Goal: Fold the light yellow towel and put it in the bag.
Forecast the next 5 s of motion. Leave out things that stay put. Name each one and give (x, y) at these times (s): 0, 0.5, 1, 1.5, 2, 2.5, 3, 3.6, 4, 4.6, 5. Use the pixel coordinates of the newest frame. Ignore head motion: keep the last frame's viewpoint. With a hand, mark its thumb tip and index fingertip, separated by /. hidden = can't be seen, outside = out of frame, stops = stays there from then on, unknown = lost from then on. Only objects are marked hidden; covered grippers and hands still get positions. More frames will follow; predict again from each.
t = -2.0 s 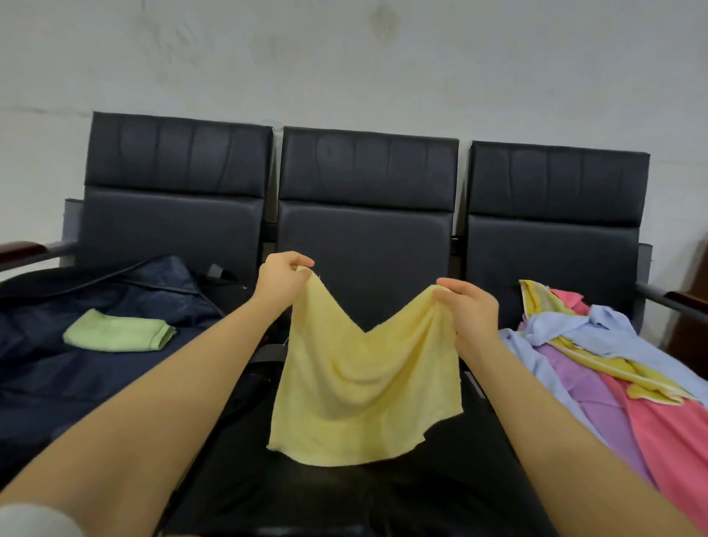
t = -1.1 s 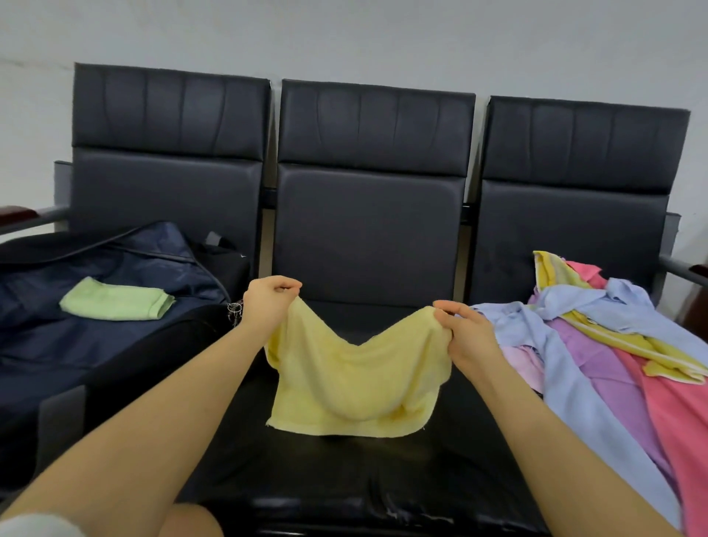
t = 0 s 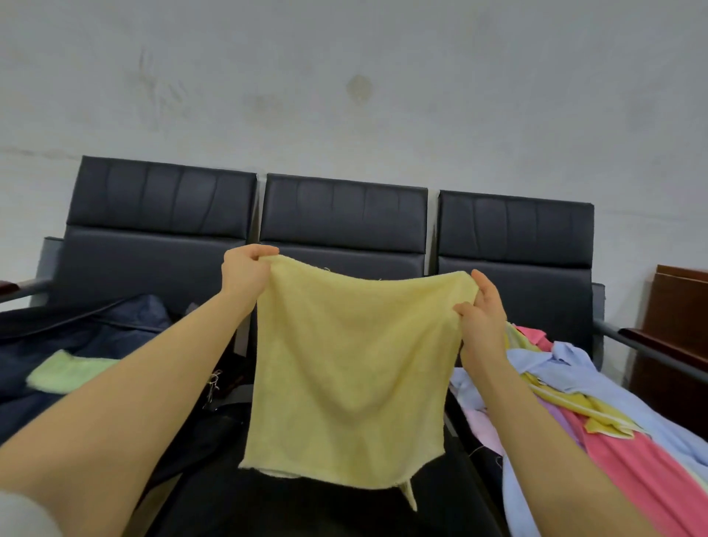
light yellow towel: (354, 374) (357, 383) (362, 371) (348, 398) (349, 395) (353, 413) (369, 370) (359, 400) (357, 451) (354, 443) (352, 445)
left hand: (267, 266)/(277, 249) (268, 255)/(263, 229) (268, 248)/(259, 231) (238, 271)/(244, 261) (238, 253)/(240, 259) (238, 260)/(237, 265) (284, 278)/(285, 279) (258, 365)/(262, 366) (269, 401)/(269, 404) (280, 401)/(276, 391) (313, 438)/(308, 409)
right hand: (459, 314)/(472, 273) (467, 290)/(467, 273) (478, 285)/(484, 260) (475, 290)/(472, 275) (488, 292)/(480, 289) (501, 285)/(494, 297) (466, 288)/(460, 291) (457, 364)/(452, 365) (445, 413)/(442, 416) (422, 387)/(424, 386) (390, 431)/(392, 408)

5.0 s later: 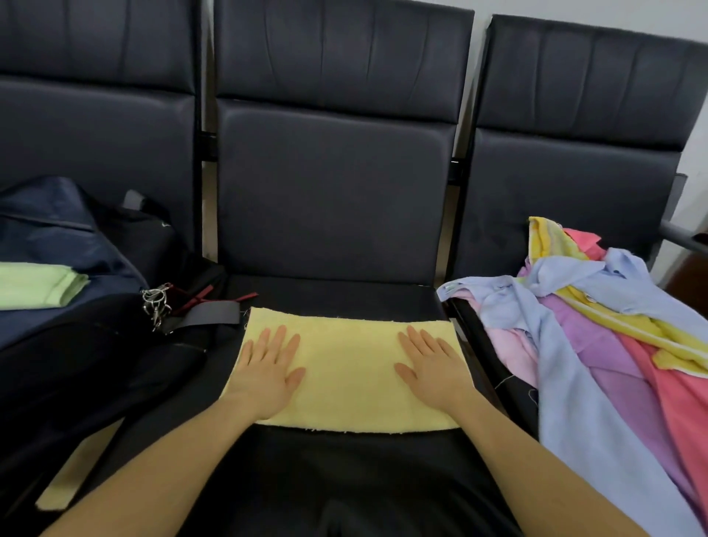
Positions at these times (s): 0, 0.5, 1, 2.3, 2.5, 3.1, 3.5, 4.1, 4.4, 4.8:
light yellow towel: (350, 373) (352, 404) (346, 404) (367, 404) (350, 402) (333, 381) (336, 390) (336, 377) (341, 370) (346, 371)
left hand: (301, 364)/(294, 330) (288, 380)/(285, 349) (264, 367)/(266, 339) (353, 383)/(348, 360) (329, 393)/(322, 363) (318, 388)/(312, 354) (318, 427)/(319, 400) (332, 427)/(316, 401) (311, 385)/(308, 354) (304, 363)/(301, 339)
right hand: (399, 362)/(401, 329) (397, 383)/(398, 354) (361, 404)/(355, 372) (394, 370)/(390, 351) (365, 384)/(369, 362) (346, 388)/(336, 366) (375, 427)/(377, 412) (373, 408)/(373, 405) (385, 395)/(390, 397) (391, 385)/(395, 381)

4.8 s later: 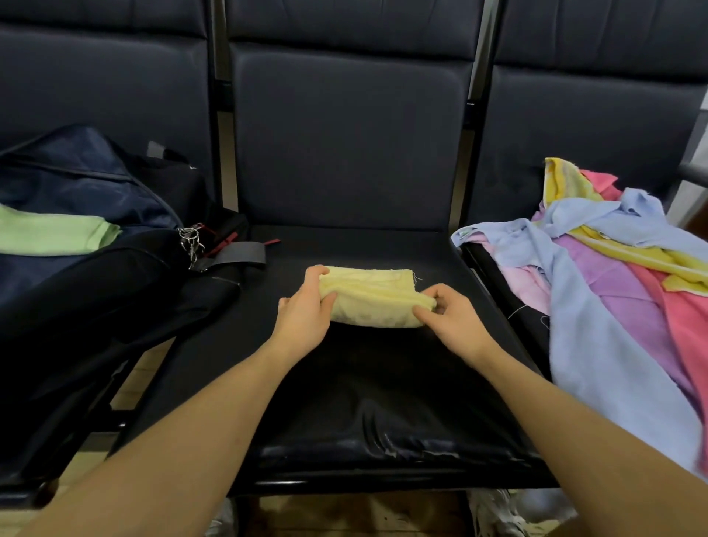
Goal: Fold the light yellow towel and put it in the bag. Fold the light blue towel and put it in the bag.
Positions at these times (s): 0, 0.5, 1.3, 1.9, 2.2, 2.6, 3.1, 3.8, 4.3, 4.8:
light yellow towel: (371, 298) (368, 315) (356, 301) (174, 205) (109, 185) (148, 217) (145, 224) (140, 230) (143, 195) (146, 216)
left hand: (331, 290)/(328, 271) (319, 295)/(311, 276) (315, 289)/(306, 276) (112, 198)/(105, 182) (56, 192)/(51, 179) (119, 208)/(117, 205) (121, 214)/(117, 226) (123, 227)/(116, 214) (143, 181)/(148, 168) (428, 224)/(429, 210)
right hand: (412, 310)/(416, 306) (404, 294)/(414, 279) (389, 286)/(386, 272) (209, 175)/(214, 158) (122, 151)/(129, 139) (161, 183)/(163, 175) (154, 198)/(158, 204) (151, 217)/(158, 203) (211, 188)/(207, 182) (495, 255)/(487, 253)

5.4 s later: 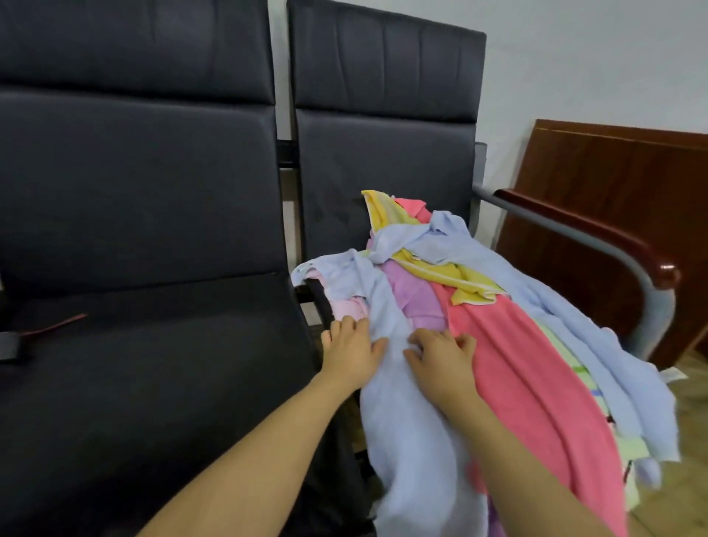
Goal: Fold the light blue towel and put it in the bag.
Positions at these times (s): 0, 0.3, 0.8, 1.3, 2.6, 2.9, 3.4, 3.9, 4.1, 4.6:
light blue towel: (398, 399) (402, 389) (283, 403) (123, 405) (107, 442) (123, 441) (88, 439) outside outside (69, 446)
left hand: (381, 336)/(367, 329) (371, 334)/(368, 341) (271, 310)/(267, 322) (120, 369)/(122, 370) (187, 385)/(189, 387) (172, 377)/(177, 377) (141, 356)/(144, 370) (16, 277)/(34, 286) (36, 335)/(43, 344) (114, 405)/(103, 407)
right hand: (406, 343)/(409, 335) (416, 337)/(415, 345) (318, 337)/(314, 346) (219, 378)/(224, 356) (235, 353)/(228, 361) (232, 362)/(250, 369) (227, 350)/(222, 355) (201, 273)/(185, 279) (186, 311)/(194, 309) (227, 363)/(231, 365)

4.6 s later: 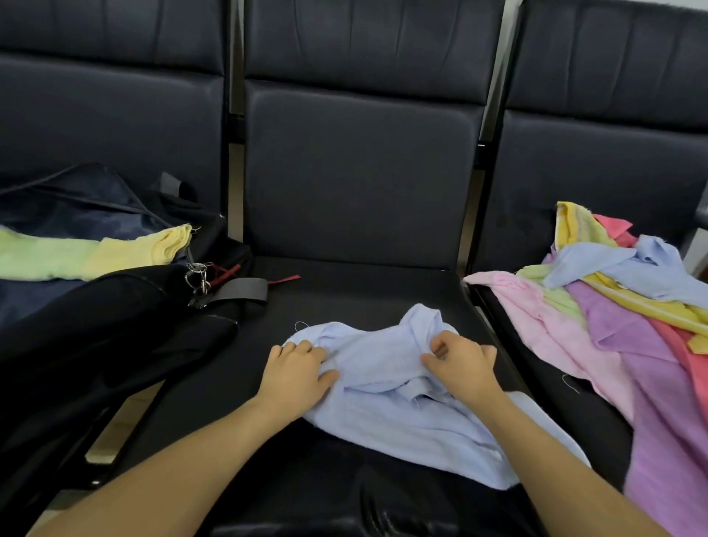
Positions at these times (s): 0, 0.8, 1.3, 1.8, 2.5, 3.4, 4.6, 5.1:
light blue towel: (398, 393) (399, 384) (399, 379) (400, 371) (398, 308) (372, 309) (383, 265) (391, 265)
left hand: (340, 360)/(323, 358) (314, 308)/(313, 311) (283, 301)/(294, 305) (288, 268)/(308, 247) (271, 142)/(284, 118) (204, 152)/(209, 166) (160, 47)/(192, 38) (193, 33)/outside
right hand: (428, 350)/(433, 353) (432, 294)/(443, 259) (437, 283)/(429, 275) (455, 250)/(465, 215) (528, 128)/(549, 74) (549, 148)/(545, 131) (631, 58)/(626, 43) (656, 108)/(691, 31)

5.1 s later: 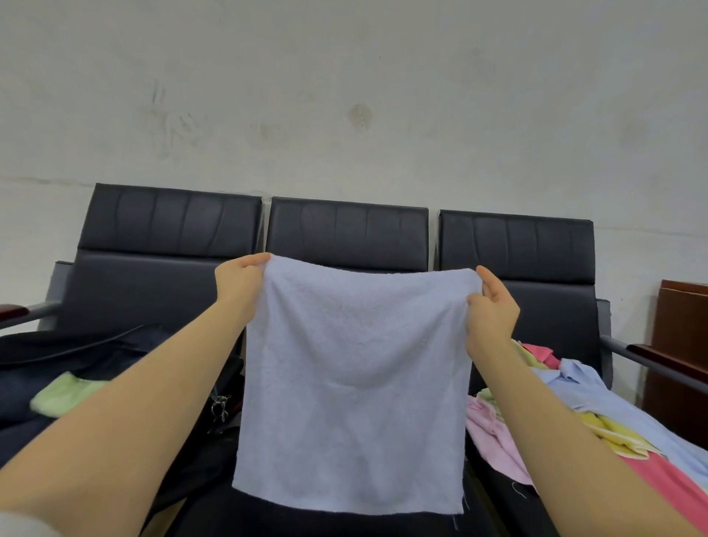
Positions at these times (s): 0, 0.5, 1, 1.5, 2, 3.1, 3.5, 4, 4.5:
light blue towel: (356, 387) (358, 389) (356, 407) (361, 378) (363, 410) (365, 478) (364, 468) (354, 475) (357, 502)
left hand: (256, 274)/(268, 256) (269, 277)/(264, 260) (262, 282)/(260, 285) (252, 257)/(253, 258) (268, 299)/(269, 305) (267, 424)/(270, 429) (283, 407)/(278, 410) (311, 460)/(303, 433) (299, 467)/(289, 440)
right hand: (473, 302)/(480, 270) (468, 295)/(471, 280) (471, 297)/(467, 295) (483, 276)/(483, 271) (467, 301)/(464, 309) (462, 423)/(457, 431) (445, 406)/(444, 413) (383, 452)/(387, 431) (392, 490)/(389, 466)

